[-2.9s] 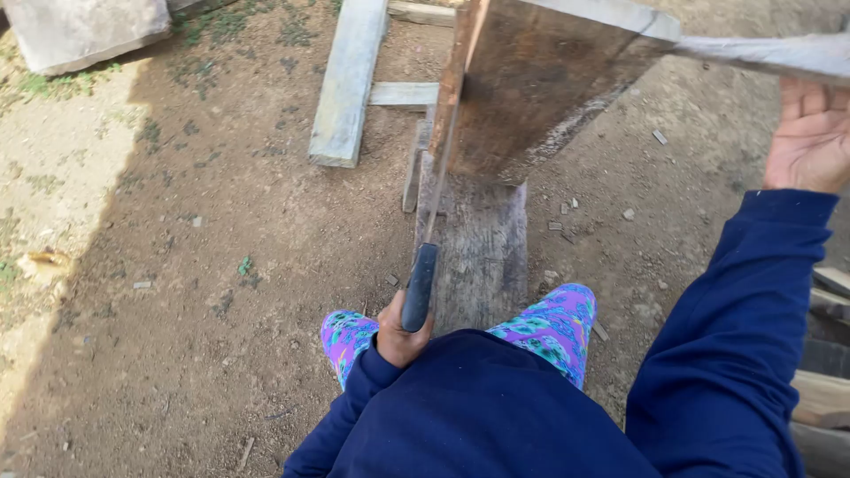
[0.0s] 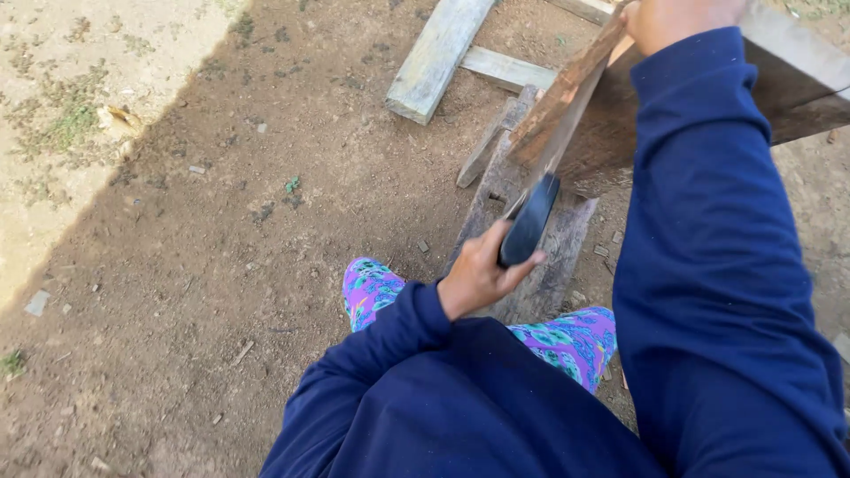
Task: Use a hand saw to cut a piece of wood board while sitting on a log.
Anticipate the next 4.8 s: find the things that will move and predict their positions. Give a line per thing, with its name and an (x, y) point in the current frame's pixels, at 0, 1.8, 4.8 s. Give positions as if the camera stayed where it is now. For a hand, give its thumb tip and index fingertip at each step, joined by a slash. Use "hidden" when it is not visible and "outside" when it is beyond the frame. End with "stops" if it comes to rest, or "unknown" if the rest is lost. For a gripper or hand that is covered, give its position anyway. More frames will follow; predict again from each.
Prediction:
hand saw with black handle: (550, 170) (522, 207) (542, 222)
left hand: (542, 261)/(522, 236) (499, 283)/(489, 274) (514, 295)/(504, 282)

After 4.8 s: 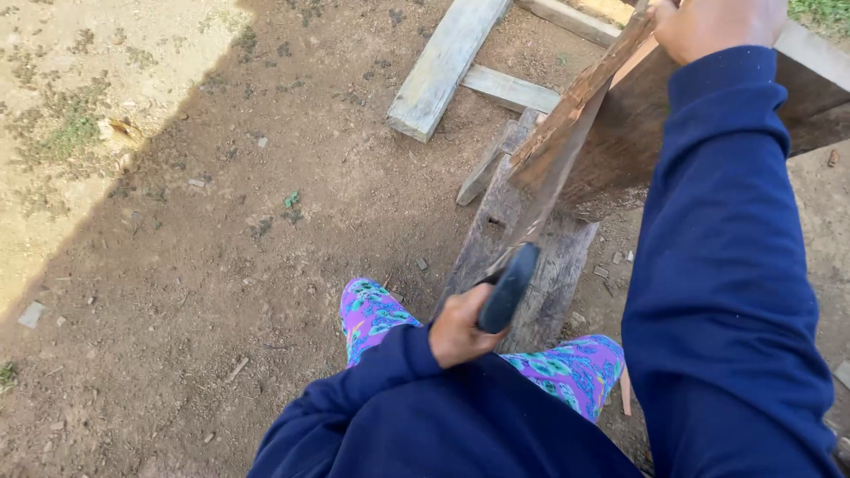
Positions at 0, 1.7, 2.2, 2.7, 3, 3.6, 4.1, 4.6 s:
hand saw with black handle: (533, 239) (609, 102) (553, 197) (505, 251) (599, 103) (552, 188) (520, 233) (590, 93)
wide weathered brown board: (644, 119) hidden hidden (654, 116) (666, 114) (657, 114) (652, 118) (669, 112)
left hand: (505, 312)/(495, 299) (584, 180)/(574, 163) (530, 277)/(522, 256) (483, 320)/(475, 309) (566, 189)/(557, 172) (527, 260)/(520, 242) (493, 307)/(485, 291) (572, 176)/(561, 163)

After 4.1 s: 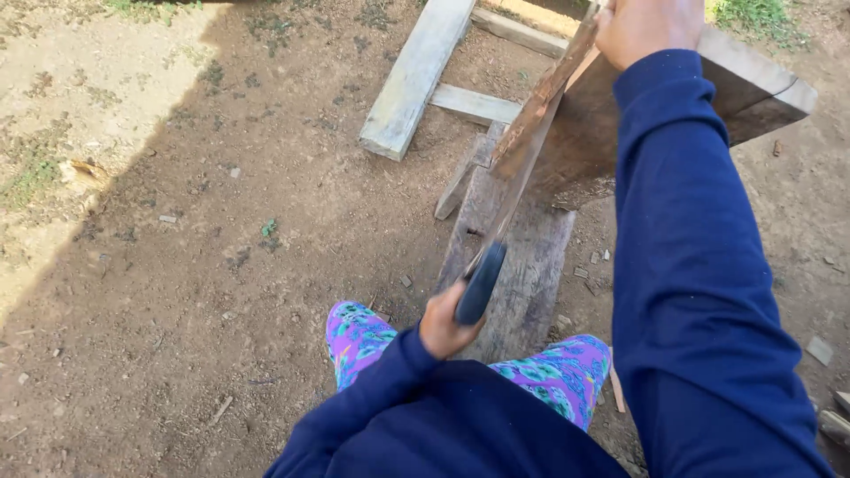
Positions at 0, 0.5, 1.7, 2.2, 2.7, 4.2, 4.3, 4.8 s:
hand saw with black handle: (502, 238) (557, 100) (527, 168) (561, 115) (550, 118) (500, 255) (505, 260) (511, 277)
wide weathered brown board: (618, 119) (632, 113) (633, 179) (643, 123) (643, 123) (664, 246) (665, 248) (672, 230)
rough brown wood strip: hidden hidden (540, 120) (786, 14) (828, 334) hidden hidden hidden
left hand: (483, 312)/(473, 297) (547, 179)/(536, 167) (508, 240)/(499, 233) (547, 191)/(536, 176) (536, 193)/(528, 182) (476, 320)/(467, 317) (478, 322)/(465, 320) (477, 339)/(473, 331)
right hand: (607, 16)/(621, 13) (587, 40)/(601, 43) (578, 110)/(589, 117) outside (836, 360)/(843, 363) outside/(806, 259) (849, 275)/(804, 262) outside/(827, 250)

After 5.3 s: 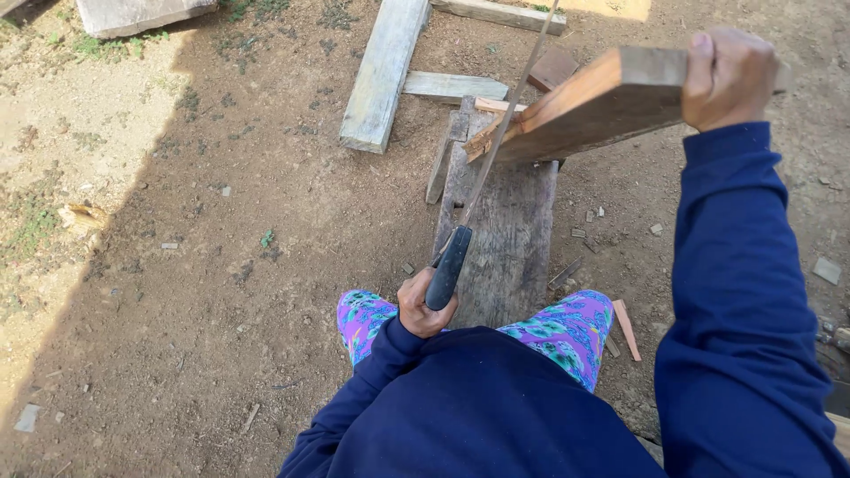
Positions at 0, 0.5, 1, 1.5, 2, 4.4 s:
hand saw with black handle: (466, 223) (465, 225) (464, 255) (511, 68) (490, 75) (465, 228)
wide weathered brown board: (604, 109) (588, 77) (581, 61) (577, 53) (573, 58) (594, 71)
left hand: (453, 290)/(445, 284) (455, 295)/(450, 287) (457, 324)/(450, 320) (515, 145)/(502, 126) (481, 142)/(478, 135) (462, 284)/(456, 272)
right hand: (711, 46)/(707, 81) outside/(663, 26) outside outside/(647, 11) outside outside

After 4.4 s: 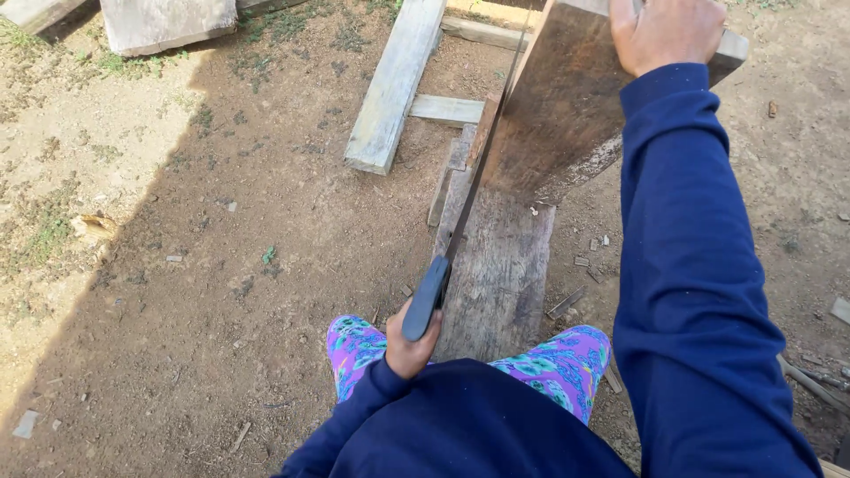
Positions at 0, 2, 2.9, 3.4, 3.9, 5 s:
hand saw with black handle: (446, 254) (443, 262) (386, 309) (410, 313) (415, 302) (448, 204)
wide weathered brown board: (578, 100) hidden (531, 268) (533, 295) (534, 287) (555, 128)
left hand: (441, 310)/(436, 297) (436, 319)/(430, 316) (382, 372)/(374, 370) (392, 376)/(379, 373) (398, 363)/(383, 362) (445, 266)/(434, 266)

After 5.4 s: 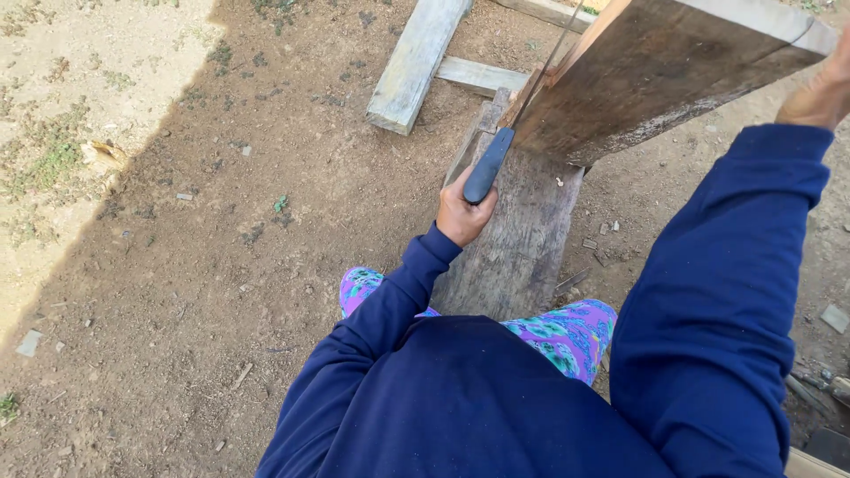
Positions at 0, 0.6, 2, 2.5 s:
hand saw with black handle: (509, 127) (508, 131) (434, 217) (427, 240)
wide weathered brown board: (637, 77) (630, 85) (522, 193) (507, 193)
left hand: (495, 185)/(489, 179) (491, 192)/(488, 181) (427, 270)/(421, 261) (422, 293)/(416, 289)
right hand: (838, 28)/(827, 29) (650, 117)/(664, 109) (571, 169)/(575, 195) (553, 157)/(566, 188)

